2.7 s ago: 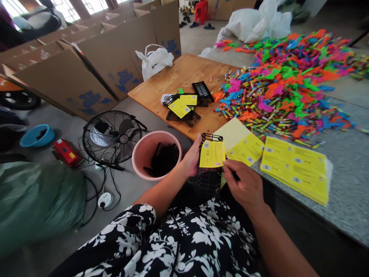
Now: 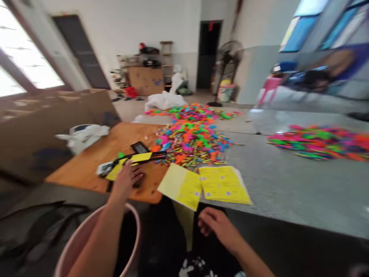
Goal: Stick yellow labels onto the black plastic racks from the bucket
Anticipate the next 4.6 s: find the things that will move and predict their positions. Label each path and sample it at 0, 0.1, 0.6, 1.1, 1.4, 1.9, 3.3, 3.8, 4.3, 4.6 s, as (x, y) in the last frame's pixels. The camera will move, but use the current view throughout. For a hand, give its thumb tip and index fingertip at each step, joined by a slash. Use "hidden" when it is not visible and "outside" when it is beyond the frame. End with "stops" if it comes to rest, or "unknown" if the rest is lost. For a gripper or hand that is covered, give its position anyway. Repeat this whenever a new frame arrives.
pale yellow backing sheet: (181, 186) (181, 186) (181, 186) (179, 186) (179, 192) (177, 197) (178, 194) stops
right hand: (199, 213)/(198, 223) (204, 209)/(203, 217) (207, 198)/(213, 187) (192, 207)/(193, 198) (182, 213)/(186, 205) (189, 214)/(190, 207) (197, 206)/(199, 202) (196, 208)/(192, 207) (195, 211)/(192, 210) (200, 206)/(197, 208)

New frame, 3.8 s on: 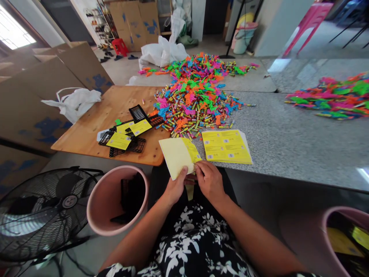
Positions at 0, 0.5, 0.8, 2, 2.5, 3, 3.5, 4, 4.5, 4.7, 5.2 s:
yellow label: (195, 158) (195, 159) (196, 159) hidden hidden (162, 179) (153, 173) (163, 172) (164, 173) (160, 172) (170, 174)
black plastic rack: hidden hidden hidden hidden hidden (113, 184) (164, 180) (172, 178) (168, 180) (165, 180) (172, 179)
left hand: (187, 167)/(192, 166) (189, 167)/(192, 164) (189, 168)/(194, 166) (125, 187)/(127, 188) unknown

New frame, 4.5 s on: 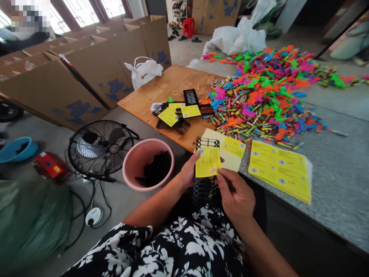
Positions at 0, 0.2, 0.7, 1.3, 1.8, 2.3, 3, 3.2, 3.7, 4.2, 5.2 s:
pale yellow backing sheet: (223, 148) (223, 148) (223, 148) (223, 148) (223, 148) (217, 150) (212, 158) (213, 161) (217, 156) (215, 161) (208, 165)
yellow label: (208, 162) (204, 160) (207, 166) (206, 167) (182, 124) (171, 95) stops
black plastic rack: (206, 171) (203, 169) (206, 171) (205, 172) (185, 129) (173, 96) stops
yellow label: (234, 146) (234, 146) (234, 146) (234, 146) (234, 146) (231, 146) (227, 146) (226, 147) (228, 143) (227, 151) (265, 163)
left hand: (201, 149)/(219, 155) (202, 153)/(217, 153) (210, 165)/(214, 156) (204, 146)/(212, 158) (177, 112)/(182, 118) (195, 143)/(198, 147) (205, 174)/(214, 162) (210, 168)/(215, 161) (218, 165)/(215, 158) (220, 165)/(216, 160) (194, 157)/(199, 150)
right hand: (218, 178)/(217, 171) (218, 179)/(214, 174) (230, 164)/(213, 165) (212, 182)/(205, 174) (223, 164)/(225, 162) (229, 166)/(224, 160) (219, 164)/(226, 157) (219, 166)/(224, 160) (225, 164)/(224, 166) (230, 166)/(226, 165) (288, 167)/(288, 177)

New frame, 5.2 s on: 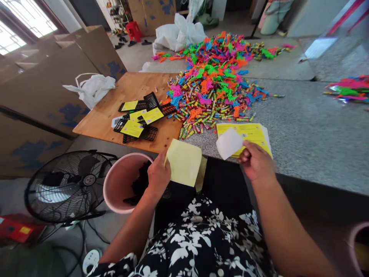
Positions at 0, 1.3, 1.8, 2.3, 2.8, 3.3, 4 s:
yellow label: (229, 143) hidden (169, 170) (173, 167) (144, 158) (171, 139) (170, 143)
black plastic rack: hidden hidden hidden (132, 174) (147, 151) (181, 151) (179, 148)

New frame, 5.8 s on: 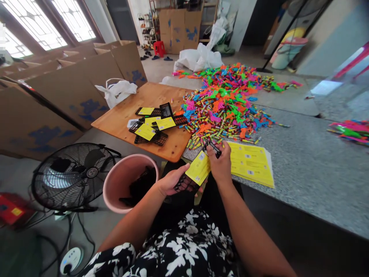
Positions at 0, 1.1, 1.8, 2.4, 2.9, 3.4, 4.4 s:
yellow label: (199, 168) (152, 114) stops
black plastic rack: (198, 168) (154, 118) stops
sheet of yellow labels: (248, 163) (248, 163) (234, 162) (229, 160) (208, 163) (206, 165) (213, 165)
left hand: (190, 164)/(204, 173) (161, 122)/(156, 116) (220, 158)/(218, 159) (218, 147)/(211, 154) (205, 156)/(216, 154) stops
right hand: (207, 147)/(221, 141) (222, 161)/(234, 154) (221, 174)/(218, 172) (229, 167)/(246, 159) (213, 165)/(229, 150) (223, 163)/(218, 155) (235, 162)/(226, 164)

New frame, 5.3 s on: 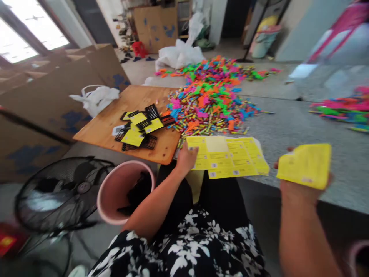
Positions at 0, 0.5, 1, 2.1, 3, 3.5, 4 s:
yellow label: hidden hidden (194, 179) (170, 171) (171, 167) (170, 171) (172, 172)
black plastic rack: hidden hidden hidden (138, 187) (175, 181) stops
left hand: (198, 148)/(195, 141) (142, 184)/(137, 180) (156, 184)/(147, 175) (114, 175)/(139, 167) (160, 162)/(180, 161) stops

